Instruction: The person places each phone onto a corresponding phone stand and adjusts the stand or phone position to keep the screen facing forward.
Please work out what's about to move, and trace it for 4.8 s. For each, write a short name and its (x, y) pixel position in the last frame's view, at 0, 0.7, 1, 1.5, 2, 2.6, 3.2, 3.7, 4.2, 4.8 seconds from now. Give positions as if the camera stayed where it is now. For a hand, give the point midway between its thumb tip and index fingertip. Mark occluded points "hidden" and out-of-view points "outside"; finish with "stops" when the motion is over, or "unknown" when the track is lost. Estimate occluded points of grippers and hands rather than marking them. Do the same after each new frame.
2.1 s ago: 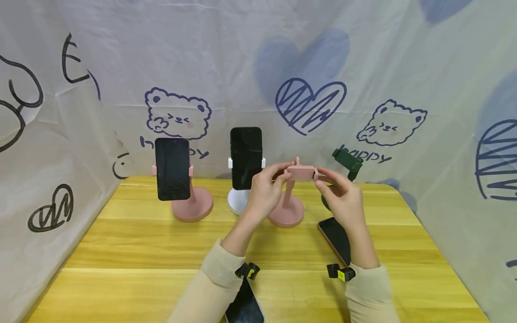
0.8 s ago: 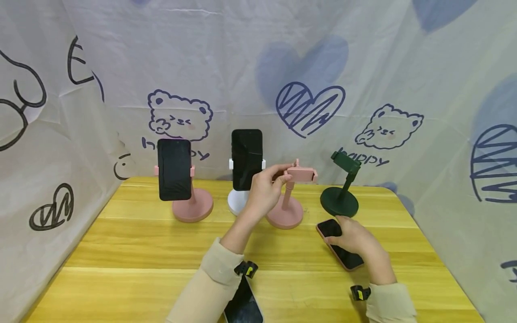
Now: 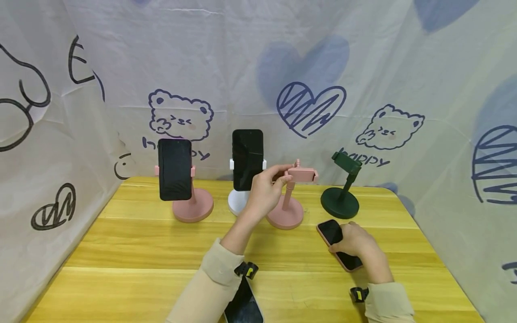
phone in pink case: (340, 245) (339, 235) (336, 221) (338, 205) (341, 196) (321, 201) (314, 202) (305, 202) (302, 215) (303, 213)
left hand: (289, 170) (286, 169) (284, 171) (280, 177) (281, 179) (294, 190) (297, 198) (289, 198) (289, 207) (291, 204)
right hand: (329, 238) (329, 224) (329, 213) (332, 200) (335, 194) (316, 198) (308, 198) (316, 194) (307, 209) (309, 207)

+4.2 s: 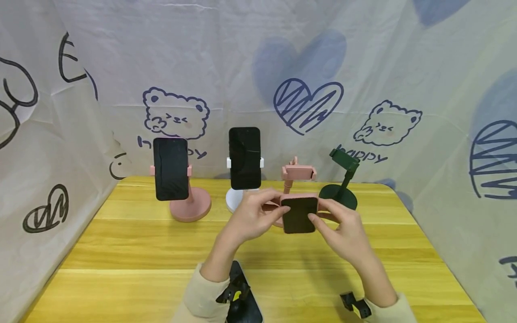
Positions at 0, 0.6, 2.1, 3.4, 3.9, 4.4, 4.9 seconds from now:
phone in pink case: (300, 214) (301, 211) (314, 190) (324, 137) (314, 147) stops
left hand: (287, 205) (289, 203) (293, 199) (285, 167) (285, 169) stops
right hand: (305, 208) (308, 205) (314, 193) (322, 143) (314, 148) stops

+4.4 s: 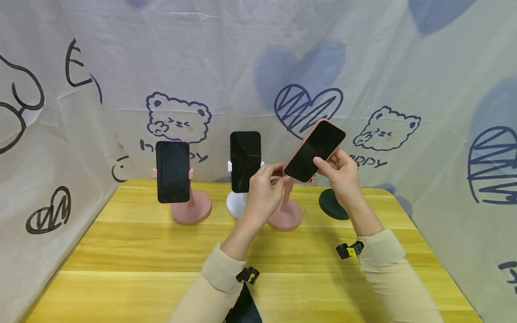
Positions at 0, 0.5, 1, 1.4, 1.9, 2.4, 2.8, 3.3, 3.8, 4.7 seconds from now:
phone in pink case: (314, 151) (314, 152) (314, 152) (314, 152) (315, 152) (314, 152) (313, 153) (313, 153) (310, 154) (303, 156)
right hand: (312, 154) (312, 155) (312, 157) (313, 158) (313, 157) (312, 157) (312, 156) (311, 156) (310, 157) (306, 162)

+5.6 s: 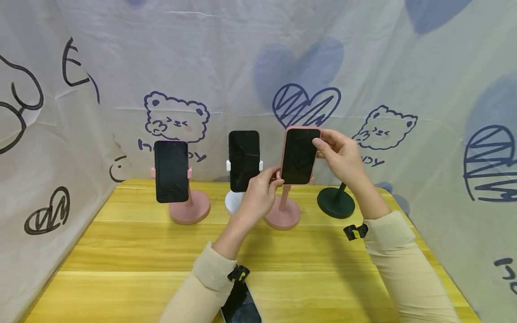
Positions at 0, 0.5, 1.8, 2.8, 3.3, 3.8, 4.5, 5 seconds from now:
phone in pink case: (300, 155) (300, 156) (299, 158) (298, 164) (298, 165) (296, 169) (296, 173) (297, 174)
right hand: (308, 139) (307, 139) (306, 140) (304, 147) (304, 148) (303, 152) (305, 157) (317, 156)

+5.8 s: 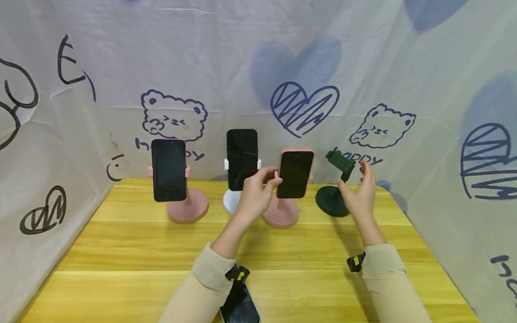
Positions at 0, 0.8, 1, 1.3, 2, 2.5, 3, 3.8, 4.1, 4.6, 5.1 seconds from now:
dark green phone stand: (341, 183) (340, 183) (341, 183) (341, 188) (338, 204) (335, 209) stops
left hand: (278, 174) (278, 174) (278, 173) (278, 174) (278, 174) (276, 168) (313, 181) (331, 187) stops
right hand: (344, 169) (342, 167) (344, 167) (343, 171) (341, 182) (336, 188) (336, 189) (336, 191) (349, 186) (356, 186) (353, 192)

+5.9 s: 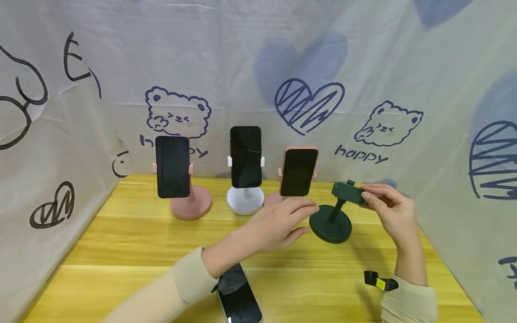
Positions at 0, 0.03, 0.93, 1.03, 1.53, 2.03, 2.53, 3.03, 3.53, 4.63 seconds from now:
phone in pale blue case: (237, 293) (237, 293) (237, 293) (246, 297) (246, 298) (249, 294) (259, 273) (275, 245) (275, 215) (277, 207)
left hand: (309, 218) (308, 220) (249, 280) (245, 283) (238, 292) (241, 288) (250, 265) (266, 240) (267, 216) (268, 206)
right hand: (357, 190) (357, 190) (356, 190) (356, 190) (356, 190) (357, 190) (357, 190) (356, 190) (355, 190) (322, 187)

